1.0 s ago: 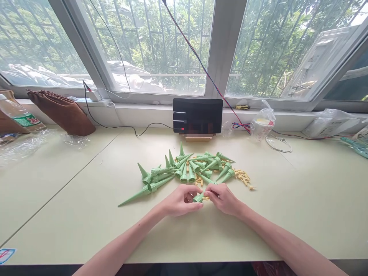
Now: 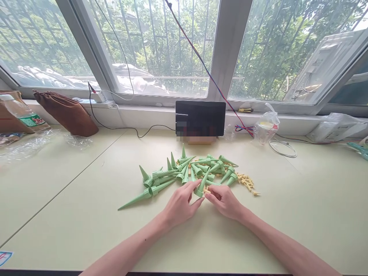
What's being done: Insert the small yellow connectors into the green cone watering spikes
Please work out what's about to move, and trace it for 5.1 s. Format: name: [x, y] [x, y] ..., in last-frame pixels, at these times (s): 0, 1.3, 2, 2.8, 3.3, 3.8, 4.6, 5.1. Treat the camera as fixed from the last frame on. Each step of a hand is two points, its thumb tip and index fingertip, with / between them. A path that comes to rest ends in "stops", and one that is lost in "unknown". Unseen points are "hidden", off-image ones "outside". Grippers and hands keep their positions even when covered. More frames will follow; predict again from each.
green cone watering spike: [202, 185] [203, 187] [203, 183] [204, 183] [204, 187] [204, 187] [197, 186] [201, 195]
small yellow connector: [206, 192] [207, 192] [207, 191] [208, 195] [208, 198] [208, 198] [203, 190] [206, 202]
left hand: [201, 198]/[202, 182] [202, 197]/[206, 184] [203, 194]/[208, 186] [204, 196]/[211, 189] [206, 199]/[213, 195] [206, 199]/[213, 196] [199, 198]/[194, 196] [205, 208]/[205, 188]
right hand: [206, 193]/[217, 200] [208, 192]/[213, 202] [208, 192]/[215, 203] [204, 198]/[213, 203] [204, 197]/[211, 204] [205, 197]/[211, 204] [214, 183]/[213, 185] [216, 180]/[216, 183]

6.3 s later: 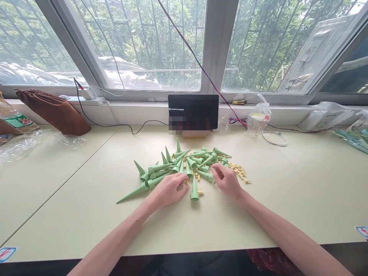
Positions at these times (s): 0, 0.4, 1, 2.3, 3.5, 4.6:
small yellow connector: hidden hidden hidden [233, 165] [232, 167] [199, 185]
left hand: [187, 186]/[186, 186] [187, 181]/[189, 183] [188, 182]/[189, 187] [188, 184]/[193, 187] [190, 185]/[193, 186] [198, 188]/[198, 191]
right hand: [213, 170]/[212, 172] [218, 165]/[217, 166] [238, 153]/[237, 155] [234, 166]/[235, 167] [232, 168]/[237, 173] [200, 185]/[201, 185]

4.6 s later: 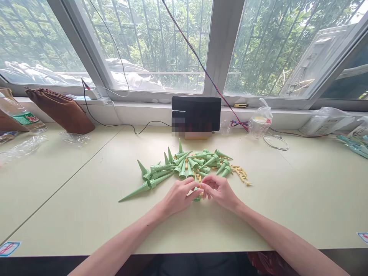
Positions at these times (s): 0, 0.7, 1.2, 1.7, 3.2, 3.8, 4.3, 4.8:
green cone watering spike: [197, 192] [197, 192] [197, 192] [196, 189] [192, 173] [194, 174] [195, 175] [195, 177]
small yellow connector: [202, 194] [202, 194] [202, 194] [202, 194] [199, 178] [200, 179] stops
left hand: [200, 189]/[200, 192] [196, 186]/[197, 192] [198, 185]/[197, 183] [202, 195]/[201, 188] [195, 181]/[197, 173] [195, 183]/[192, 162] [196, 185]/[196, 170] [197, 187]/[197, 172]
right hand: [202, 185]/[202, 186] [202, 184]/[200, 181] [209, 174]/[209, 176] [210, 174]/[210, 176] [208, 179]/[205, 178] [205, 181]/[203, 179] [204, 183]/[203, 182] [204, 183]/[202, 183]

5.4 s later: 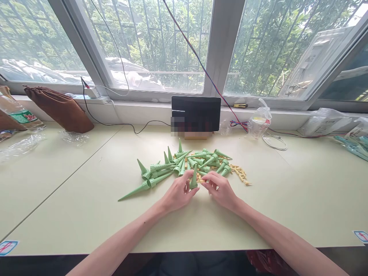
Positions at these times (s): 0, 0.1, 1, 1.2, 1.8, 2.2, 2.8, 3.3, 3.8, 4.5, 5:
green cone watering spike: [194, 179] [194, 179] [194, 182] [194, 182] [194, 183] [195, 183] [195, 182] [194, 184] [194, 187] stops
left hand: [198, 188]/[197, 177] [198, 188]/[197, 176] [197, 190]/[198, 183] [198, 190]/[199, 182] [197, 191]/[199, 184] [197, 192]/[197, 187] [197, 191]/[197, 185] [197, 192]/[198, 185] [196, 195]/[198, 190] stops
right hand: [204, 182]/[202, 183] [204, 182]/[201, 183] [203, 183]/[203, 188] [202, 184]/[203, 187] [203, 184]/[204, 190] [203, 183]/[207, 192] [202, 185]/[202, 187] [202, 186]/[202, 187] [202, 186]/[208, 195] [202, 189]/[201, 192] [202, 188]/[206, 196]

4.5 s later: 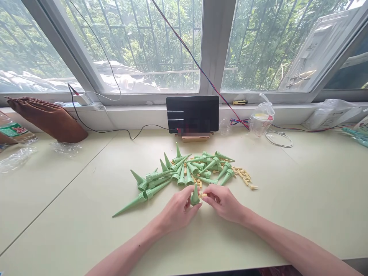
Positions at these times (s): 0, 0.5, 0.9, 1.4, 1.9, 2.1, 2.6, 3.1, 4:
green cone watering spike: [195, 195] [195, 197] [196, 197] [196, 197] [196, 197] [196, 198] [194, 189] [195, 188] [196, 191]
left hand: [198, 205]/[199, 197] [198, 204]/[200, 199] [199, 204]/[201, 198] [198, 203]/[201, 198] [199, 205]/[200, 197] [199, 205]/[200, 198] [202, 202]/[202, 193] stops
right hand: [205, 197]/[204, 200] [205, 196]/[209, 204] [205, 195]/[211, 205] [205, 195]/[211, 204] [205, 197]/[209, 205] [205, 196]/[208, 204] [204, 197]/[203, 196] [204, 195]/[203, 194] [205, 193]/[208, 201]

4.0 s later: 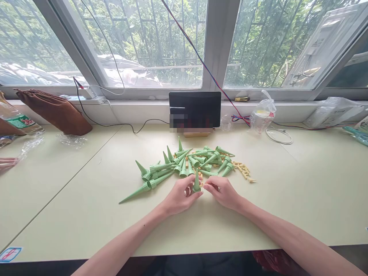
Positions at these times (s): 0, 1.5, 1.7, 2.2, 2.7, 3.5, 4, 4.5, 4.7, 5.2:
right hand: [205, 184]/[208, 192] [205, 184]/[212, 195] [203, 190]/[211, 195] [204, 187]/[209, 193] [205, 186]/[211, 194] [203, 187]/[214, 194] [203, 188]/[216, 194] [203, 187]/[215, 194] [202, 189]/[212, 194] [203, 188]/[216, 194]

